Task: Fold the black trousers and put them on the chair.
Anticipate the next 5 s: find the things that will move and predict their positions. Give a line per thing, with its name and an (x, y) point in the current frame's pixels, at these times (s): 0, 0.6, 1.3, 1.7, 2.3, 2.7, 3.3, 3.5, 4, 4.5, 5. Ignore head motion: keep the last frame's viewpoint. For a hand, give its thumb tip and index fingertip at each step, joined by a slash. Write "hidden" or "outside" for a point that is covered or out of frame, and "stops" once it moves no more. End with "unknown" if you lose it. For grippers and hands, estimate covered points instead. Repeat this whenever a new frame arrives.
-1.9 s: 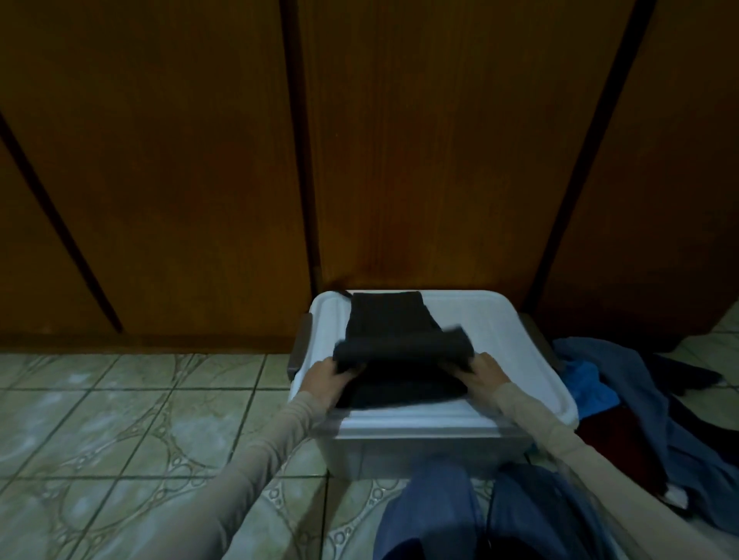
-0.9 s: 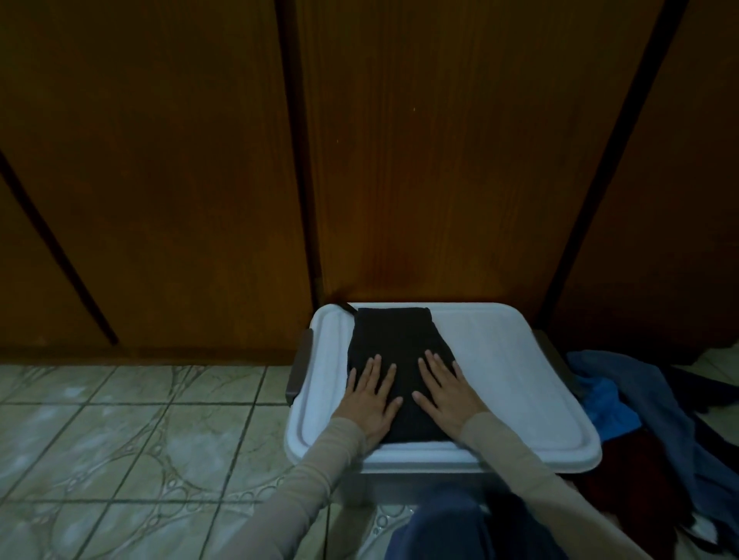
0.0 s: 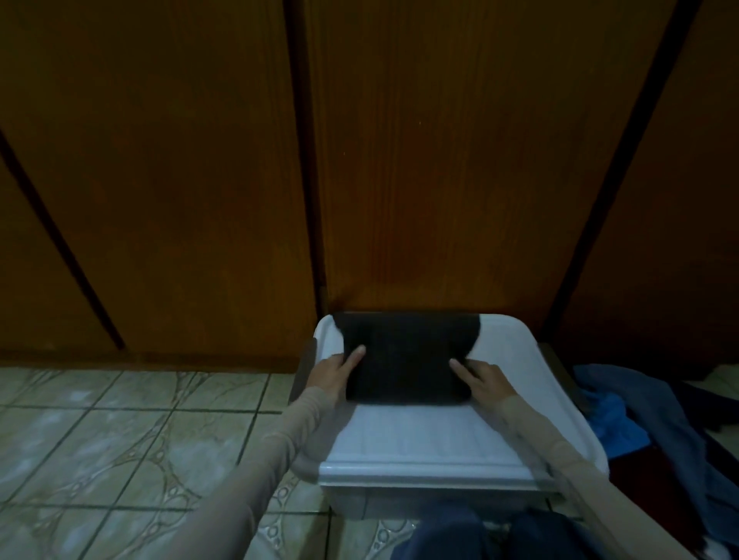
black trousers: (408, 359) (405, 373) (401, 376) (402, 373) (408, 381) (442, 382) outside outside hidden hidden hidden
left hand: (370, 357)/(361, 370) (381, 353)/(368, 328) (387, 358)/(381, 336) (389, 356)/(383, 335) (389, 369)/(351, 351) (422, 364)/(391, 336) outside outside unknown
right hand: (445, 366)/(448, 376) (428, 351)/(444, 325) (406, 362)/(412, 338) (406, 358)/(413, 336) (432, 366)/(463, 358) (467, 369)/(496, 356) outside outside unknown

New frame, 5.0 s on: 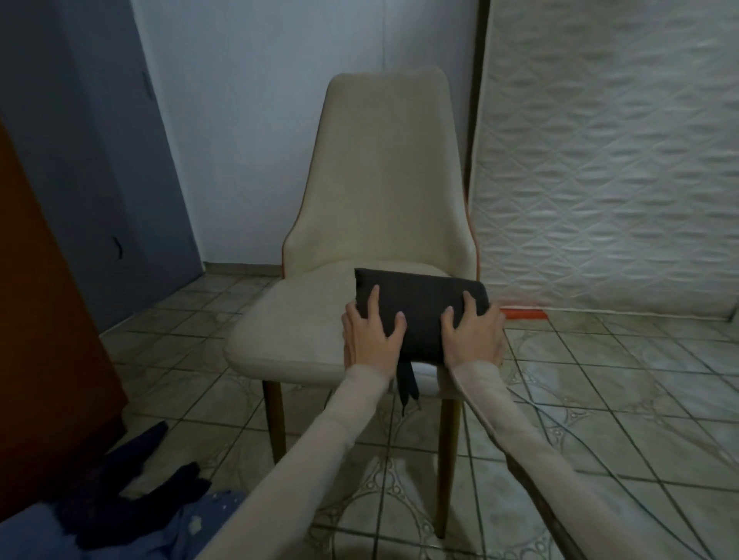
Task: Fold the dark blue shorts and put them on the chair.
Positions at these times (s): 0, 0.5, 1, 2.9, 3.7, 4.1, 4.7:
black trousers: (420, 314) (420, 324) (337, 354) stops
dark blue shorts: (121, 494) (121, 494) (121, 494) (102, 506) (137, 446) (87, 438) (4, 452)
light blue denim garment: (127, 543) (127, 543) (127, 543) outside (117, 547) outside outside
left hand: (398, 309)/(371, 281) (391, 333)/(388, 298) (135, 490)/(137, 446) outside (23, 555)/(42, 520) outside outside
right hand: (453, 304)/(474, 287) (420, 324)/(432, 298) (281, 459)/(276, 413) (125, 546)/(120, 532) (93, 455)/(80, 463) (67, 414)/(49, 422) outside

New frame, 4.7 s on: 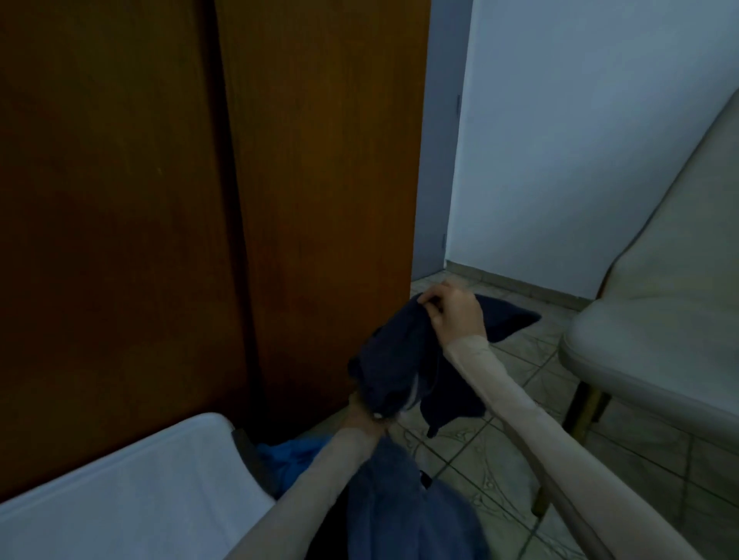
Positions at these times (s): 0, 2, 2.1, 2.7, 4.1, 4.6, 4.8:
dark blue shorts: (421, 358) (437, 436) (437, 435) (432, 429) (135, 544) (166, 535) (162, 540)
light blue denim garment: (404, 508) (423, 513) stops
right hand: (430, 299)/(422, 298) (493, 278)/(475, 285) unknown

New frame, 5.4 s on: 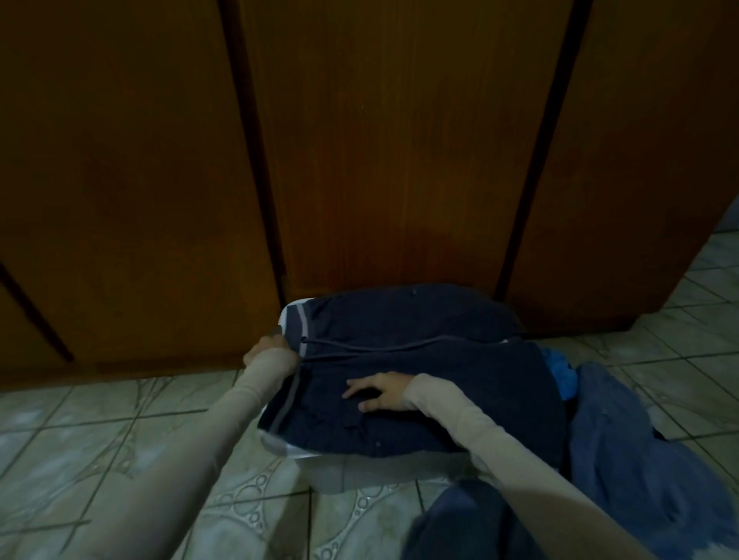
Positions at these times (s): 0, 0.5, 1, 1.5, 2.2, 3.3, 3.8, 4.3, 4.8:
dark blue shorts: (421, 364) (415, 366) (413, 370) (414, 353) (416, 335) (418, 343) (429, 370) (441, 395) (419, 403)
left hand: (293, 360)/(283, 343) (346, 393)/(341, 357) (333, 460)/(351, 378) (338, 380)/(344, 369) (327, 301)/(326, 301) (411, 355)/(400, 325) (373, 399)/(405, 367) (363, 347)/(350, 342) (376, 360)/(382, 336)
right hand: (355, 407)/(342, 392) (412, 455)/(378, 382) (441, 427)/(399, 396) (469, 391)/(449, 369) (504, 282)/(495, 277) (432, 326)/(440, 306) (454, 358)/(460, 323) (469, 367)/(488, 364) (475, 403)/(490, 400)

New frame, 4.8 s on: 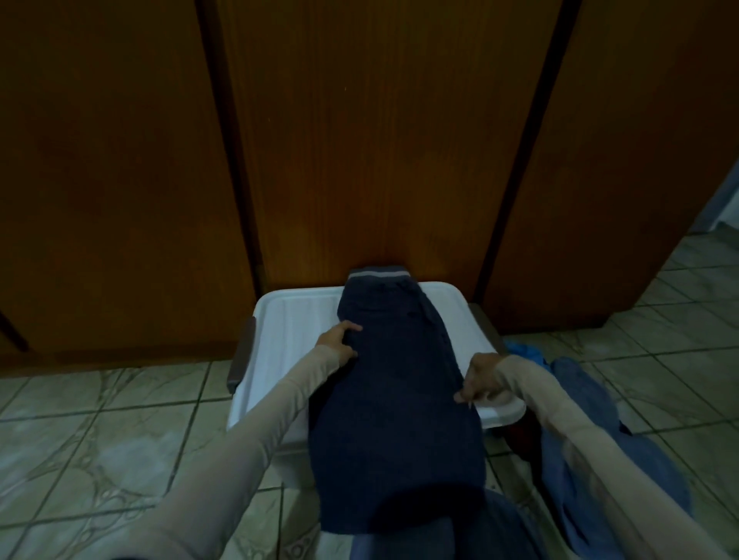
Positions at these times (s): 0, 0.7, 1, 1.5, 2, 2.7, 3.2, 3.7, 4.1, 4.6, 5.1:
dark blue shorts: (395, 398) (394, 391) (394, 390) (399, 391) (401, 390) (395, 349) stops
left hand: (353, 355)/(360, 330) (358, 350)/(342, 348) (338, 370)/(333, 348) (349, 389)/(332, 379) (339, 417)/(356, 379) (346, 352)/(335, 365) (364, 373)/(339, 358) (356, 374)/(328, 360) (352, 371)/(327, 372) (337, 374)/(333, 385) (332, 378)/(325, 385)
right hand: (452, 399)/(466, 396) (446, 377)/(461, 378) (452, 380)/(440, 378) (476, 401)/(448, 382) (473, 430)/(452, 389) (446, 363)/(455, 394) (459, 351)/(466, 351) (448, 381)/(471, 382) (451, 392)/(470, 389) (467, 385)/(467, 384) (467, 385)/(465, 388)

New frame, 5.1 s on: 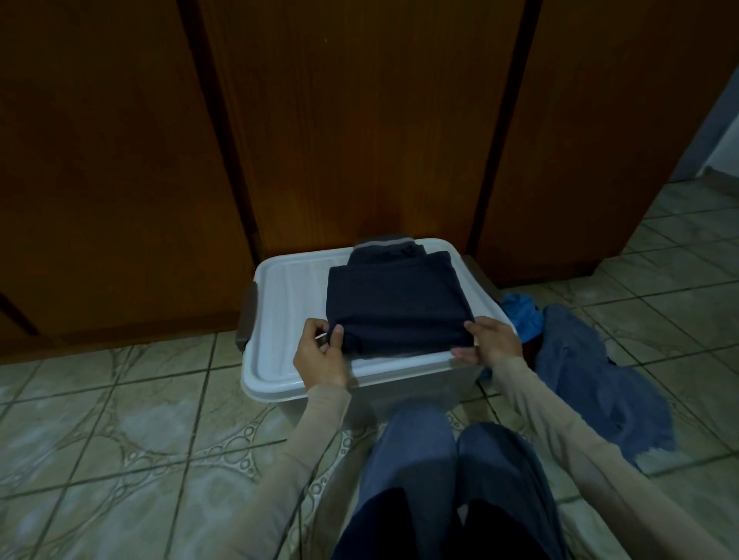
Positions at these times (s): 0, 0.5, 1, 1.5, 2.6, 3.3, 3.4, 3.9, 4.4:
dark blue shorts: (396, 301) (399, 309) (399, 308) (394, 287) (410, 294) (411, 302) (413, 301) (408, 297) (400, 301)
left hand: (336, 327)/(331, 333) (338, 335)/(327, 329) (332, 334)/(356, 299) (348, 296)/(350, 300) (372, 261)/(357, 241) (408, 279)/(401, 258) (408, 276)/(400, 258) (393, 274)/(393, 255) (391, 275)/(386, 256)
right hand: (463, 326)/(461, 329) (475, 331)/(473, 336) (455, 320)/(434, 290) (443, 297)/(449, 302) (445, 256)/(456, 246) (447, 265)/(457, 272) (452, 260)/(461, 267) (430, 258)/(431, 249) (407, 277)/(423, 257)

